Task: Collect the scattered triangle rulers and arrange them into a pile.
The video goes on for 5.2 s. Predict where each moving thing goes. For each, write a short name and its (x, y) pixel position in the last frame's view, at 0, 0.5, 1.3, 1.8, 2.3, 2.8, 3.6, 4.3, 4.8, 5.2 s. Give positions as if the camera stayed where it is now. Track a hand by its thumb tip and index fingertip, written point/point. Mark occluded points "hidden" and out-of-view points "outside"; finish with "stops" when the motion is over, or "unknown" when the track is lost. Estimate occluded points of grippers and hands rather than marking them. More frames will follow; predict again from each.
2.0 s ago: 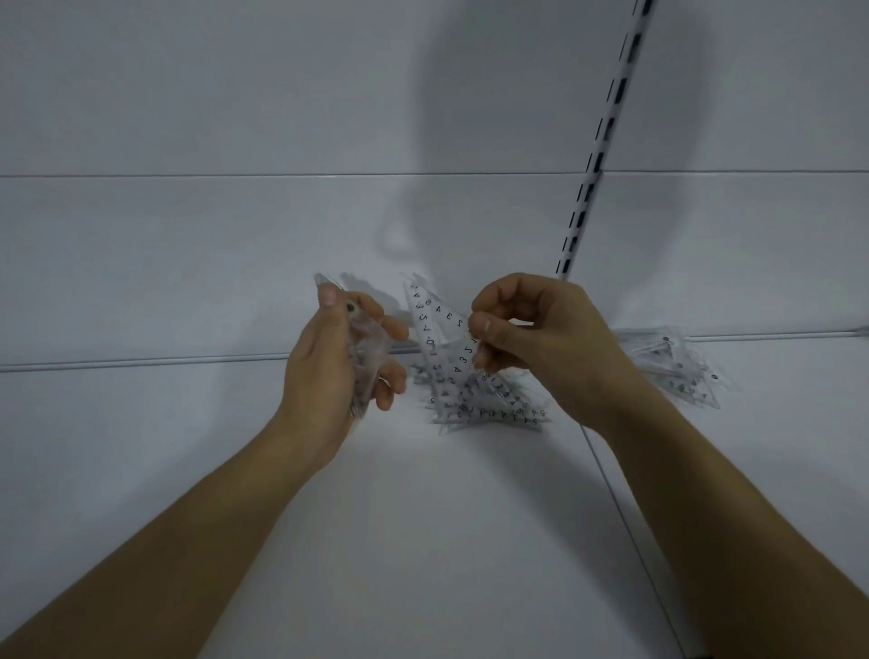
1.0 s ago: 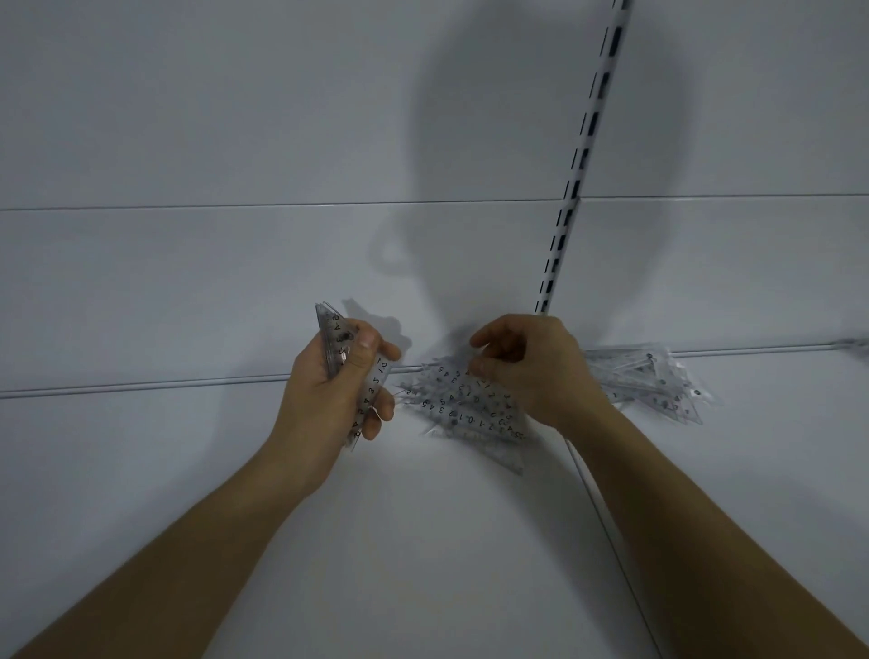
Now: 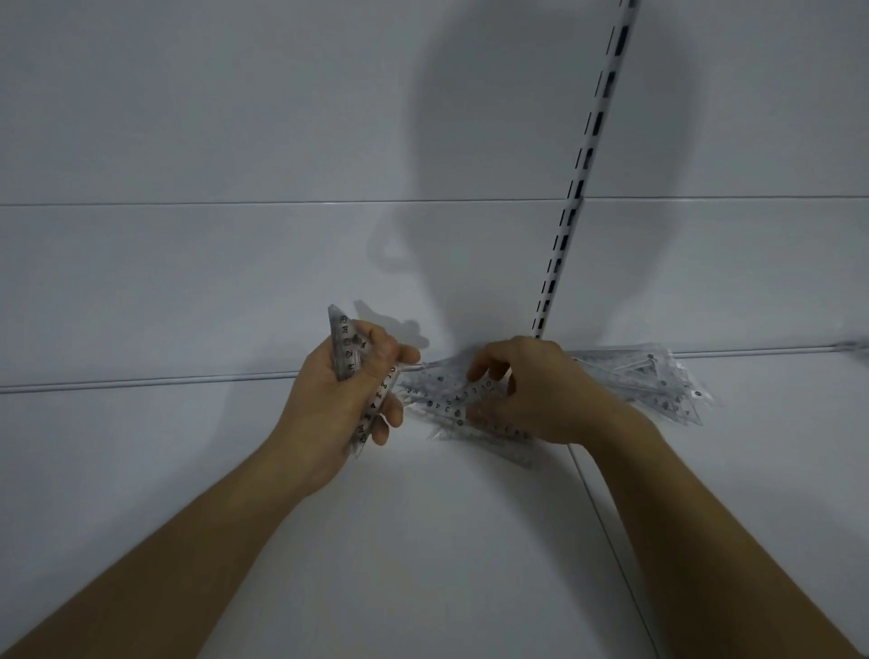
stack of clear triangle rulers: (361, 378) (369, 380) (365, 374) (393, 386) (371, 386) (372, 377) (374, 382) (375, 377) (349, 368) (369, 376)
clear triangle ruler: (468, 401) (416, 357) hidden hidden hidden hidden hidden hidden hidden hidden
clear triangle ruler: hidden hidden (455, 382) (423, 381) hidden hidden hidden hidden hidden hidden
clear triangle ruler: hidden hidden hidden hidden (460, 412) (461, 359) hidden hidden hidden hidden
clear triangle ruler: hidden hidden hidden hidden hidden hidden hidden hidden (465, 381) (429, 337)
left hand: (390, 335)/(393, 351) (373, 323)/(407, 352) (373, 329)/(390, 349) (441, 394)/(425, 368) (389, 381)/(409, 351) (369, 311)/(400, 349) (349, 311)/(401, 352) (410, 362)/(409, 339) (391, 340)/(378, 342) (413, 362)/(402, 350)
right hand: (463, 407)/(467, 379) (440, 354)/(453, 361) (470, 366)/(476, 365) (419, 354)/(438, 365) (462, 413)/(470, 381) (483, 333)/(482, 340) (462, 414)/(463, 382) (461, 350)/(464, 346) (473, 365)/(478, 362) (457, 348)/(455, 348)

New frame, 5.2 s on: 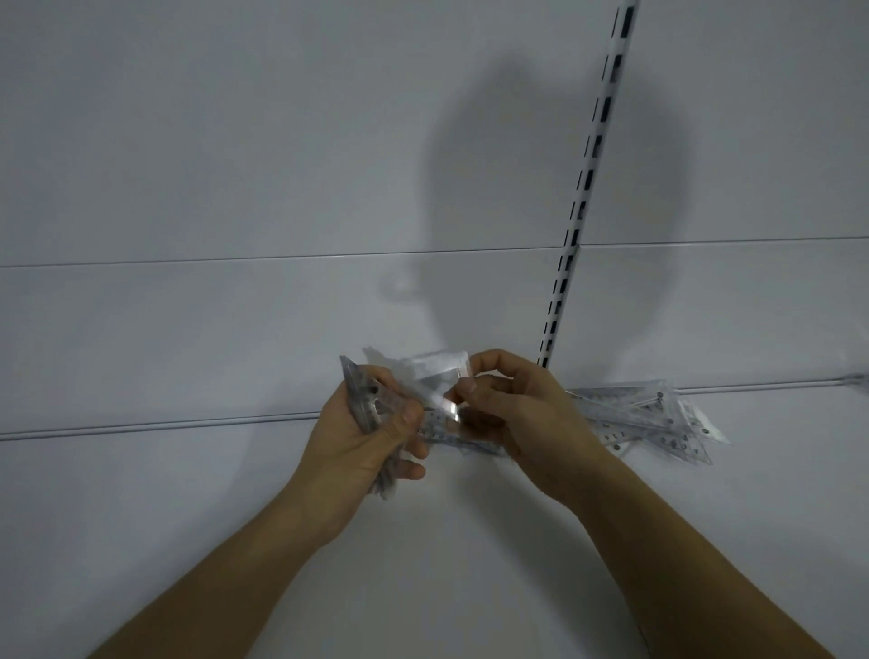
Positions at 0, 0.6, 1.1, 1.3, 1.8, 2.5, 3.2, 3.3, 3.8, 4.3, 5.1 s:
clear triangle ruler: hidden (459, 422) (457, 398) (423, 397) hidden hidden hidden hidden hidden hidden hidden
clear triangle ruler: hidden hidden hidden hidden hidden (455, 429) (463, 365) (426, 379) hidden hidden hidden
clear triangle ruler: hidden hidden hidden hidden hidden hidden hidden hidden hidden (451, 428) (440, 373)
left hand: (419, 408)/(408, 394) (397, 410)/(408, 380) (392, 377)/(408, 404) (378, 373)/(407, 406) (412, 406)/(419, 387) (356, 360)/(403, 396) (383, 383)/(396, 361) (399, 394)/(409, 366) (407, 413)/(416, 384) (386, 400)/(393, 381) (389, 390)/(396, 358)
right hand: (462, 391)/(460, 391) (463, 428)/(471, 398) (473, 380)/(488, 391) (454, 387)/(457, 398) (456, 384)/(466, 399) (465, 423)/(470, 402) (490, 369)/(482, 345) (454, 394)/(456, 372) (467, 402)/(472, 387) (463, 433)/(470, 399) (463, 391)/(462, 399)

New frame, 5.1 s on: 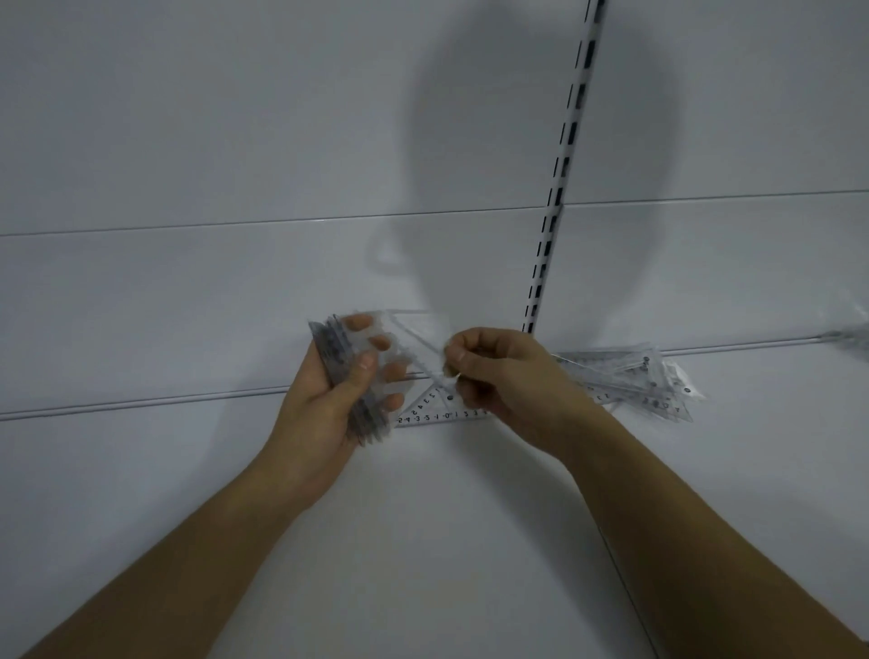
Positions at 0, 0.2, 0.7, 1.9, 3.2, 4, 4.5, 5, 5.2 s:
stack of clear triangle rulers: (353, 380) (376, 394) (354, 386) (369, 392) (367, 385) (348, 385) (396, 368) (412, 402) (412, 399)
clear triangle ruler: (424, 340) (408, 367) hidden hidden hidden hidden hidden hidden hidden
clear triangle ruler: hidden hidden (449, 400) (399, 355) hidden hidden hidden hidden hidden
clear triangle ruler: hidden hidden hidden (434, 411) (412, 346) hidden hidden hidden hidden
left hand: (373, 357)/(378, 326) (399, 369)/(402, 344) (368, 355)/(381, 323) (391, 369)/(399, 325) (374, 351)/(390, 325) (365, 367)/(369, 307) (395, 387)/(384, 336) (402, 417)/(409, 404) (400, 418)/(407, 404)
right hand: (448, 357)/(447, 365) (421, 384)/(438, 392) (447, 424)/(466, 388) (416, 362)/(418, 350) (432, 339)/(429, 331) (369, 394)/(359, 395) (417, 384)/(415, 356) (428, 426)/(416, 391) (429, 421)/(405, 380)

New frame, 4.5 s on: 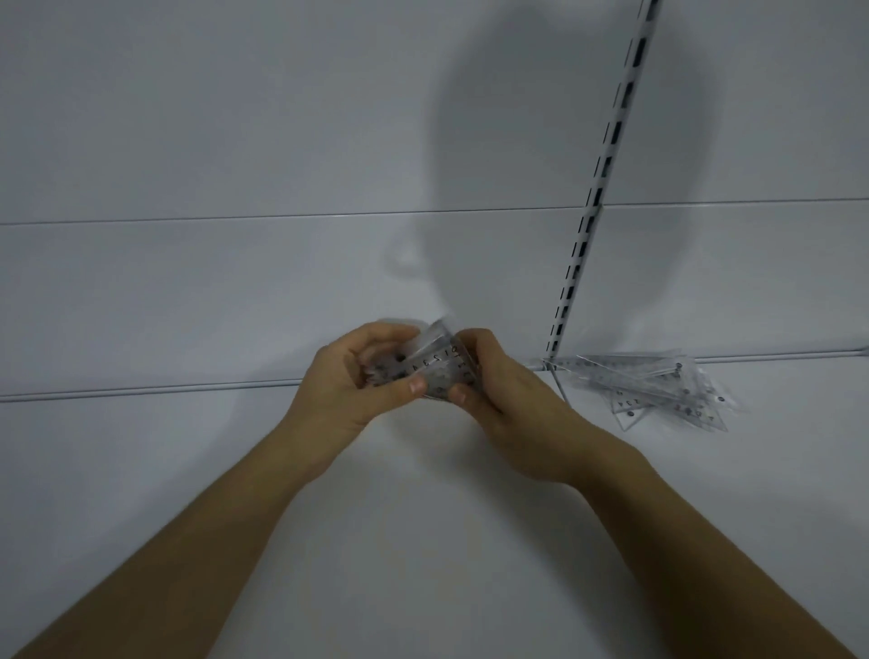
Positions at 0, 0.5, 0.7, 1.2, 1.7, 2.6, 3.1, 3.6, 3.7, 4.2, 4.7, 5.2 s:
stack of clear triangle rulers: (428, 364) (440, 399) (441, 396) (438, 400) (446, 407) (437, 411) (432, 415) (433, 416) (433, 415) (448, 417) stops
left hand: (427, 383)/(416, 332) (430, 414)/(438, 401) (429, 414)/(435, 401) (432, 412)/(445, 409) (400, 435)/(381, 431) (377, 438)/(371, 433) (384, 447)/(374, 439) (376, 444)/(370, 439) (375, 442)/(372, 439) (397, 465)/(370, 412) (559, 353)/(543, 328) (649, 335)/(659, 325)
right hand: (448, 381)/(446, 353) (457, 423)/(444, 389) (458, 419)/(434, 377) (450, 393)/(454, 394) (492, 437)/(501, 416) (510, 439)/(502, 419) (484, 453)/(489, 414) (494, 446)/(485, 411) (498, 445)/(490, 414) (523, 437)/(513, 380) (655, 394)/(639, 358) (689, 347)/(679, 344)

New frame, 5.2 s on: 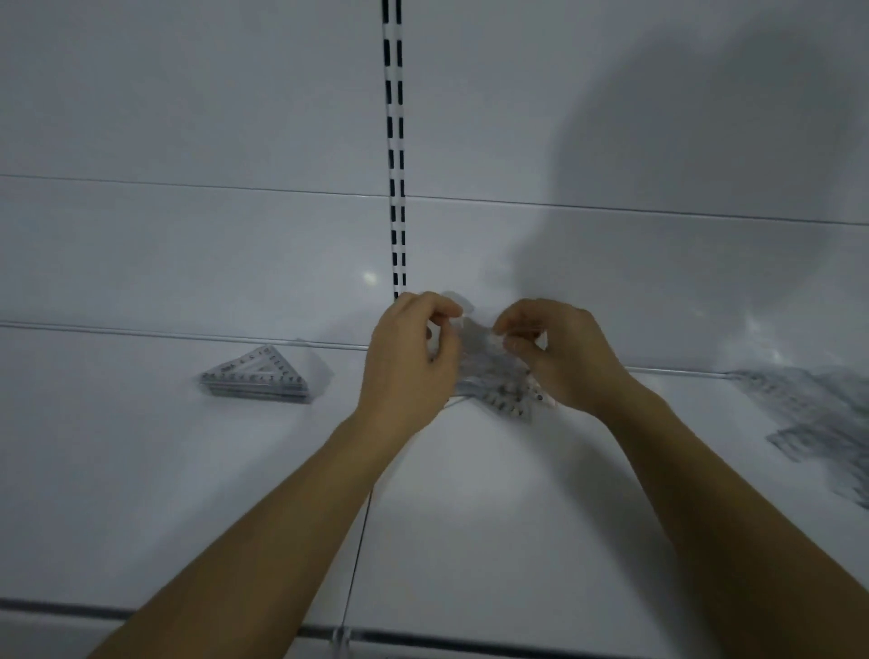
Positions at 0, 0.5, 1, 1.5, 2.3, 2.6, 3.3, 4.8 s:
bunch of clear narrow triangle rulers: (468, 347) (479, 344) (466, 328) (482, 347) (465, 350) (467, 371) (441, 348) (424, 338)
clear narrow triangle ruler: hidden hidden hidden (514, 332) (533, 340) (497, 331) hidden hidden
left hand: (446, 323)/(460, 315) (489, 350)/(498, 348) (476, 358)/(463, 340) (478, 336)/(485, 349) (483, 353)/(494, 315) (485, 354)/(530, 339) (443, 343)/(467, 303) (456, 334)/(471, 297)
right hand: (511, 342)/(498, 338) (515, 337)/(501, 322) (518, 335)/(516, 334) (529, 320)/(531, 319) (556, 298)/(543, 290) (536, 325)/(538, 323) (501, 372)/(505, 358) (482, 384)/(495, 365)

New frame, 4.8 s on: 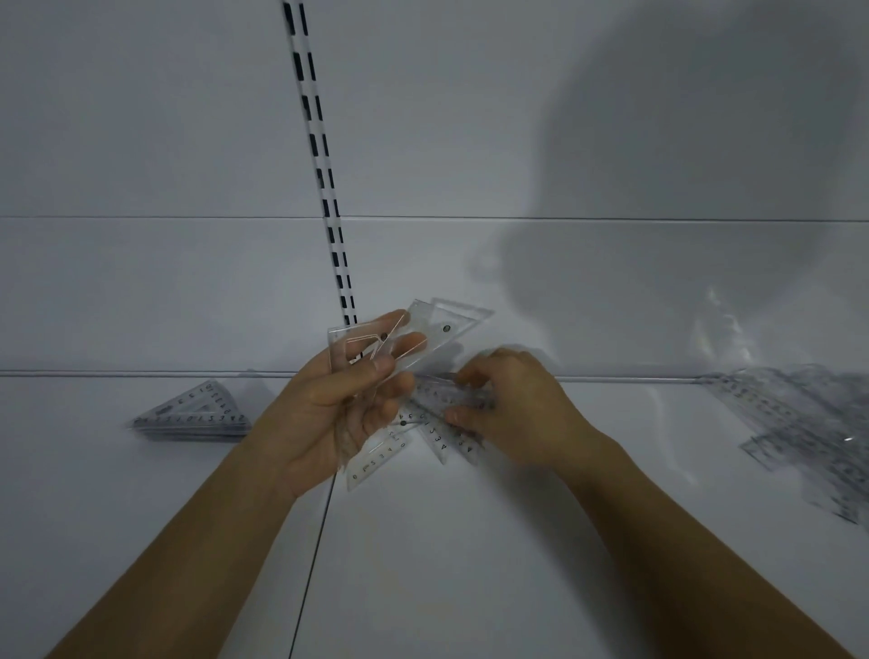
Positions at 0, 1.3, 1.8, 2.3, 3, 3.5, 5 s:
bunch of clear narrow triangle rulers: (364, 370) (372, 406) (315, 373) (282, 368) (320, 386) (363, 393) (371, 430)
clear narrow triangle ruler: hidden hidden hidden (392, 402) (432, 337) (388, 313) (391, 414)
left hand: (396, 364)/(416, 321) (420, 378)/(435, 373) (338, 317)/(353, 310) (246, 271)/(302, 298) (315, 317)/(353, 335) (334, 323)/(383, 322) (381, 351)/(436, 392)
right hand: (438, 410)/(455, 387) (438, 382)/(433, 368) (390, 376)/(390, 323) (396, 424)/(402, 395) (444, 324)/(437, 326) (430, 324)/(429, 317) (405, 378)/(387, 368)

